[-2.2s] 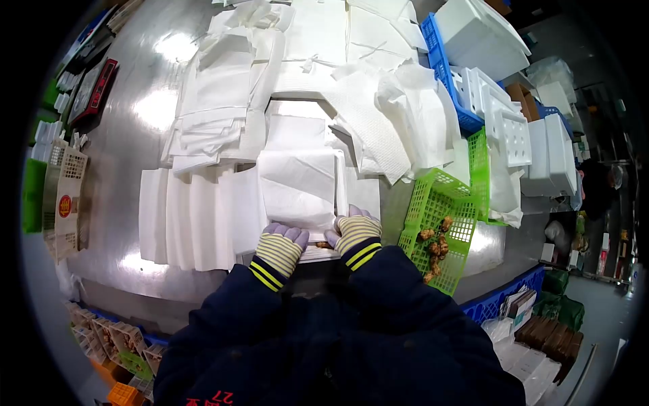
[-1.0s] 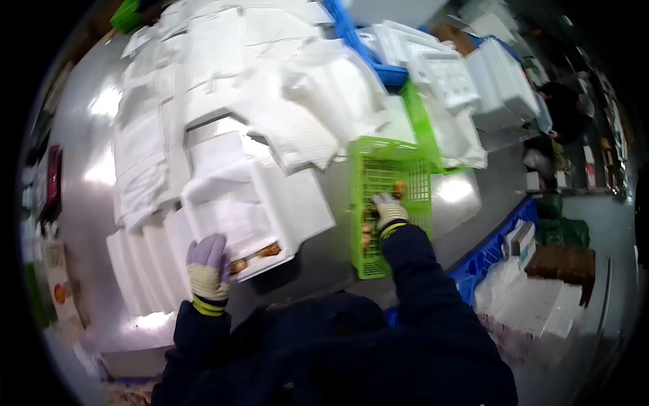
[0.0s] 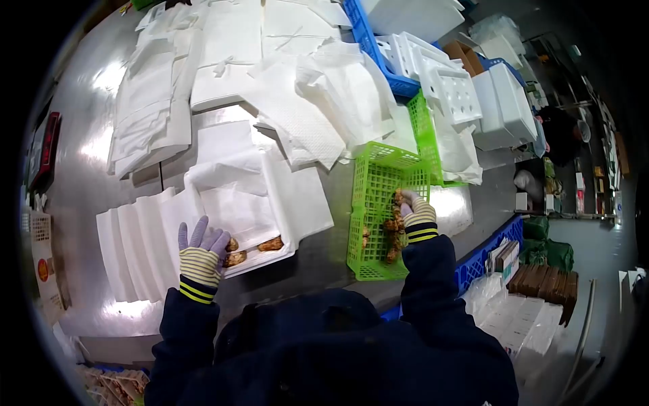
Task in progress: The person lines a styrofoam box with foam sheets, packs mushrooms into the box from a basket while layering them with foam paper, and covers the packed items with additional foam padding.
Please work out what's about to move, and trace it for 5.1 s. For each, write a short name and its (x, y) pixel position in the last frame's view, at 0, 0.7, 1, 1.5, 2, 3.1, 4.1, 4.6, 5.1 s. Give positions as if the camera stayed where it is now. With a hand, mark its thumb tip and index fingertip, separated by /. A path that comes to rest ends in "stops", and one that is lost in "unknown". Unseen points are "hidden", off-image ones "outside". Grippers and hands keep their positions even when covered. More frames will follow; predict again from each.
brown mushroom: (400, 197) (329, 217) (260, 226) (255, 233) (272, 228) (264, 233) stops
left hand: (220, 252)/(226, 236) (219, 247)/(213, 230) (242, 243)/(237, 219) (232, 237)/(231, 217) (259, 239)/(264, 222) (217, 225)/(207, 214) (218, 233)/(212, 227) (229, 243)/(224, 223) (236, 248)/(230, 233)
right hand: (398, 205)/(397, 191) (322, 230)/(325, 201) (273, 237)/(260, 217) (270, 237)/(259, 226) (285, 201)/(280, 193) (266, 200)/(273, 174) (265, 220)/(271, 210) (264, 223)/(274, 210) (254, 241)/(257, 228)

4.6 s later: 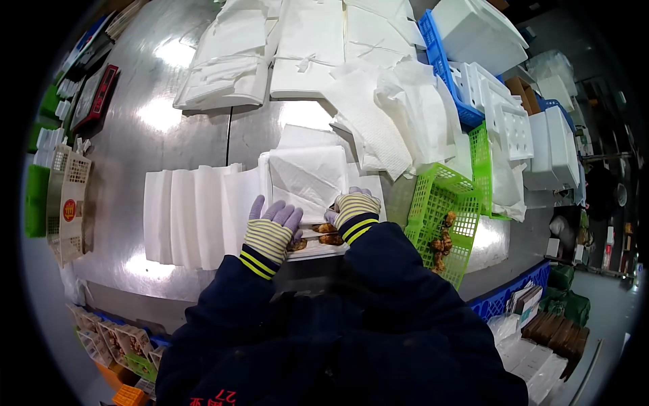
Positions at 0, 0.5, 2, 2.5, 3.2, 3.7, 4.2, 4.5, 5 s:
white foam liner sheet: (305, 181) (306, 183) (306, 179) (306, 179) (306, 179) (302, 166) (294, 167) (291, 170) (290, 172)
brown mushroom: (449, 218) (449, 218) hidden (452, 213) (321, 214) stops
left hand: (292, 229)/(293, 208) (297, 235)/(295, 220) (283, 222)/(290, 209) (284, 214)/(290, 194) (292, 222)/(293, 204) (273, 155)/(276, 150) (276, 200)/(275, 188) (277, 206)/(277, 198) (273, 208)/(275, 198)
right hand: (330, 217)/(340, 207) (315, 232)/(321, 220) (421, 199)/(421, 188) (444, 211)/(448, 210) (333, 221)/(327, 209) (340, 196)/(354, 165) (320, 192)/(336, 155) (316, 162)/(326, 142) (328, 206)/(338, 168)

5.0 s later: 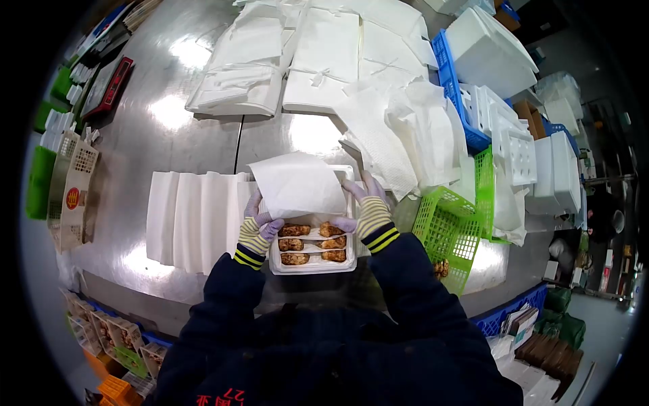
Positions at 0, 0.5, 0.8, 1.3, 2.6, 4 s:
white foam liner sheet: (298, 187) (312, 187) (311, 188) (311, 191) (311, 183) (311, 183)
brown mushroom: hidden hidden hidden hidden (398, 204) (333, 214)
left hand: (280, 222)/(282, 211) (287, 220)/(276, 203) (284, 219)/(276, 211) (296, 231)/(298, 216) (349, 247)/(344, 218) (318, 221)/(334, 207)
right hand: (333, 223)/(345, 187) (335, 217)/(336, 209) (335, 217)/(342, 211) (335, 217)/(345, 200) (391, 236)/(395, 221) (425, 218)/(436, 210)

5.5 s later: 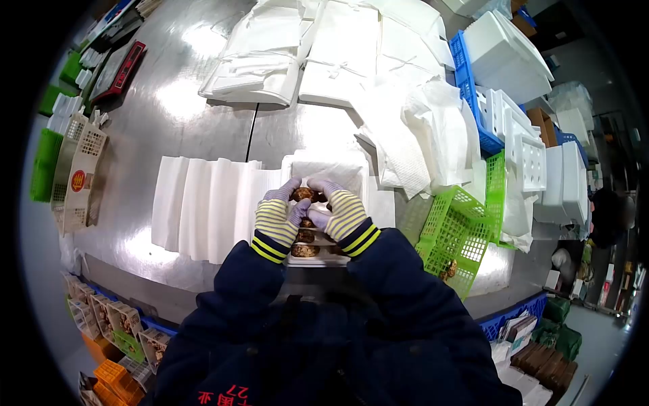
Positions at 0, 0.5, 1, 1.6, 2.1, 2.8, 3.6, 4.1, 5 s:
brown mushroom: (303, 194) (306, 210) stops
brown mushroom: hidden hidden hidden hidden hidden hidden (450, 267) (359, 204) (317, 188)
left hand: (308, 202)/(298, 179) (295, 217)/(301, 198) (304, 169)/(304, 154) (304, 200)/(295, 183) (303, 199)/(291, 194) (316, 214)/(317, 201) (306, 205)/(314, 188) (286, 195)/(282, 178) (311, 192)/(314, 182)
right hand: (313, 207)/(313, 182) (338, 198)/(334, 185) (356, 184)/(374, 162) (346, 200)/(351, 189) (345, 199)/(356, 195) (335, 214)/(343, 194) (440, 282)/(451, 274) (359, 216)/(364, 187) (448, 265)/(450, 256)

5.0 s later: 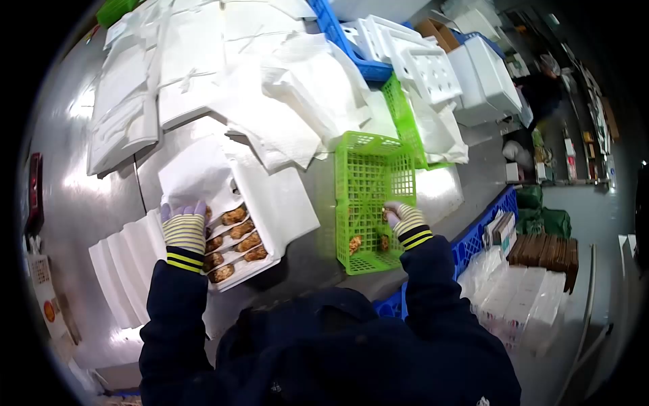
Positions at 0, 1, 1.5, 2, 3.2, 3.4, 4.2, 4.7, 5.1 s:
white foam liner sheet: (197, 178) (197, 178) (195, 179) (202, 197) stops
brown mushroom: (206, 213) (203, 224) stops
brown mushroom: (386, 214) (220, 213) (224, 209) stops
brown mushroom: hidden hidden hidden hidden hidden hidden (387, 215) (363, 204) (190, 220)
left hand: (202, 221)/(200, 210) (200, 236)/(202, 218) (186, 211)/(172, 191) (189, 215)/(168, 201) (221, 221)/(218, 205) (213, 227)/(200, 210) (189, 229)/(179, 211) (270, 266)/(264, 247) (197, 230)/(184, 212)
right hand: (381, 220)/(379, 209) (228, 212)/(219, 210) (219, 194)/(224, 168) (224, 201)/(230, 176) (223, 211)/(217, 196) (226, 214)/(224, 200) (384, 217)/(392, 215) (354, 214)/(363, 196) (256, 248)/(245, 233)

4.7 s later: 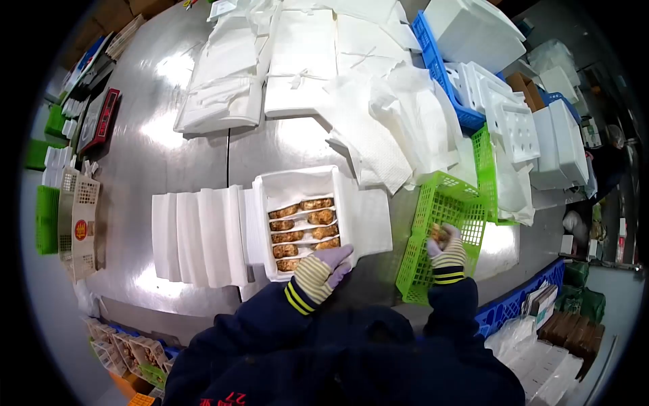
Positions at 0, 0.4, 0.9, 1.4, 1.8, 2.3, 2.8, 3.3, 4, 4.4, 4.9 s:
white foam liner sheet: (296, 188) (296, 188) (296, 188) (296, 188) (296, 188) (296, 188) (302, 180) (300, 182) (303, 183) (298, 182) (309, 179)
brown mushroom: (439, 234) (284, 202) (281, 196) (284, 197) (283, 197) (283, 197) (282, 198) (282, 198) hidden hidden hidden
brown mushroom: hidden (442, 282) (442, 282) (426, 242) (378, 218) (312, 188) (317, 193) stops
left hand: (349, 265)/(348, 247) (287, 213)/(280, 193) (275, 205)/(274, 191) (272, 207)/(279, 192) (289, 219)/(292, 195) (296, 215)/(298, 191) (284, 196)/(280, 172) (276, 192)/(274, 184) (283, 197)/(282, 184) (289, 204)/(288, 189) (286, 199)/(289, 180)
right hand: (428, 242)/(440, 228) (343, 245)/(336, 230) (450, 274)/(453, 265) (420, 249)/(423, 234) (315, 190)/(309, 179) (331, 195)/(325, 182) (329, 193)/(329, 182) (321, 191)/(324, 181) (319, 185)/(329, 176) (307, 196)/(310, 184) (358, 212)/(360, 194)

